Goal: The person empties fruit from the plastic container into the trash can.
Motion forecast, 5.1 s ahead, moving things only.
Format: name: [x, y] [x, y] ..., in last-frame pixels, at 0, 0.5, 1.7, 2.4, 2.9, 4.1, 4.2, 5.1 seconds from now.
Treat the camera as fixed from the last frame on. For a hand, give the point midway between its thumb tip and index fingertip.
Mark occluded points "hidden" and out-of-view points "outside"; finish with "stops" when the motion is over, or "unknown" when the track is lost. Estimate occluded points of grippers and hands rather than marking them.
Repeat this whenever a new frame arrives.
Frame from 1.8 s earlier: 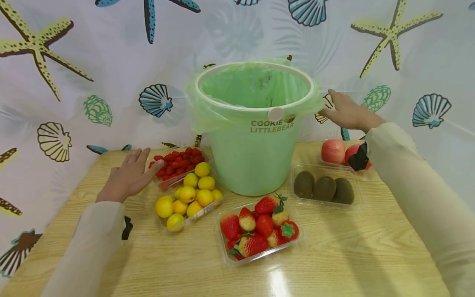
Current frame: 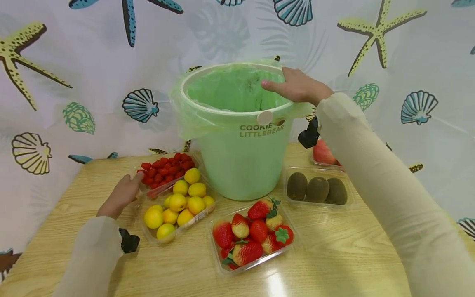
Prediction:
clear plastic raspberry container: [166, 175] [164, 176] [158, 178] [154, 176] [135, 163] [106, 96] [111, 94] [161, 71]
bunch of red raspberries: [166, 171] [165, 171] [159, 174] [154, 172] [136, 159] [107, 92] [113, 89] [161, 67]
left hand: [137, 171] [140, 177] [135, 175] [132, 176] [112, 166] [74, 101] unknown
right hand: [252, 85] [253, 86] [257, 85] [261, 84] unknown

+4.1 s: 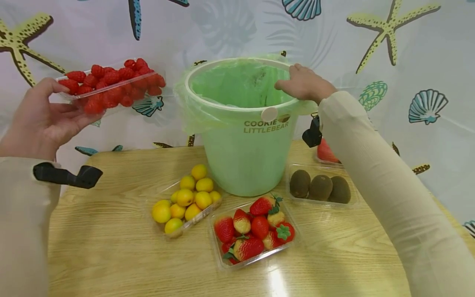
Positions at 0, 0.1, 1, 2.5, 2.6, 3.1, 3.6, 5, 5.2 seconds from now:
clear plastic raspberry container: [111, 90] [117, 88] [167, 65] [208, 79] [210, 81] [213, 87] [213, 88] [214, 81] [214, 79]
bunch of red raspberries: [113, 85] [118, 83] [167, 62] [211, 75] [213, 77] [216, 83] [219, 89] hidden hidden

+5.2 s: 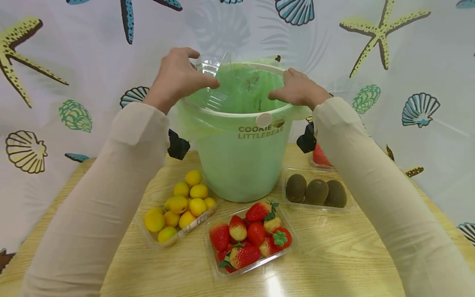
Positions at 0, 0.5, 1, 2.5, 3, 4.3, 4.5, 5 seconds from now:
clear plastic raspberry container: [208, 83] [209, 88] [205, 86] [133, 76] [118, 97] [154, 157] [156, 163] [159, 171]
left hand: [199, 75] [183, 67] [164, 69] [89, 78] [79, 99] [122, 151] [126, 157] [131, 165]

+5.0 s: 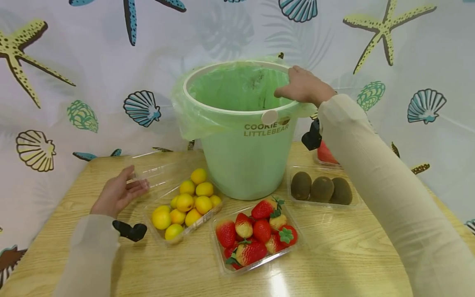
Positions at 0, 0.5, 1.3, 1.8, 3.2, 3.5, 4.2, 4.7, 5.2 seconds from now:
clear plastic lemon container: [185, 210] [185, 210] [185, 210] [185, 210] [185, 210] [182, 202] [176, 198] stops
bunch of small yellow lemons: [186, 205] [186, 205] [186, 205] [186, 205] [186, 205] [184, 197] [178, 194] stops
left hand: [135, 166] [137, 170] [135, 177] [128, 185] [147, 215] [148, 202] [138, 189] stops

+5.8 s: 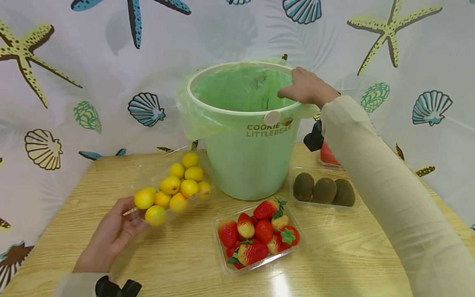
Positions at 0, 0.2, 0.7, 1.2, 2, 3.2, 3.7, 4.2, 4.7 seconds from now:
clear plastic lemon container: [171, 191] [168, 188] [153, 174] [145, 157] [135, 134] [131, 94] [147, 78] [175, 72] [194, 71]
bunch of small yellow lemons: [172, 187] [169, 184] [154, 170] [145, 153] [135, 130] [131, 88] [149, 73] [177, 67] [197, 66]
left hand: [136, 192] [132, 188] [119, 179] [112, 165] [105, 145] [102, 104] [113, 90] [136, 77] [153, 73]

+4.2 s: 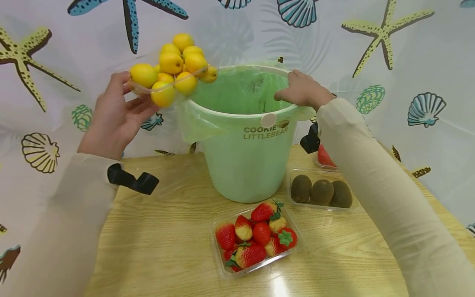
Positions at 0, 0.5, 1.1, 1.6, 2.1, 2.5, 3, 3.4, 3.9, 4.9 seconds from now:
clear plastic lemon container: [171, 75] [191, 74] [208, 77] [219, 80] [227, 86] [228, 87] [227, 86] [231, 88] [233, 88] [223, 87]
bunch of small yellow lemons: [174, 70] [194, 70] [211, 72] [221, 76] [228, 85] [230, 90] [223, 91] [242, 104] hidden hidden
left hand: [132, 81] [149, 77] [168, 73] [180, 69] [191, 75] [194, 75] [199, 77] [206, 83] [208, 83] [173, 70]

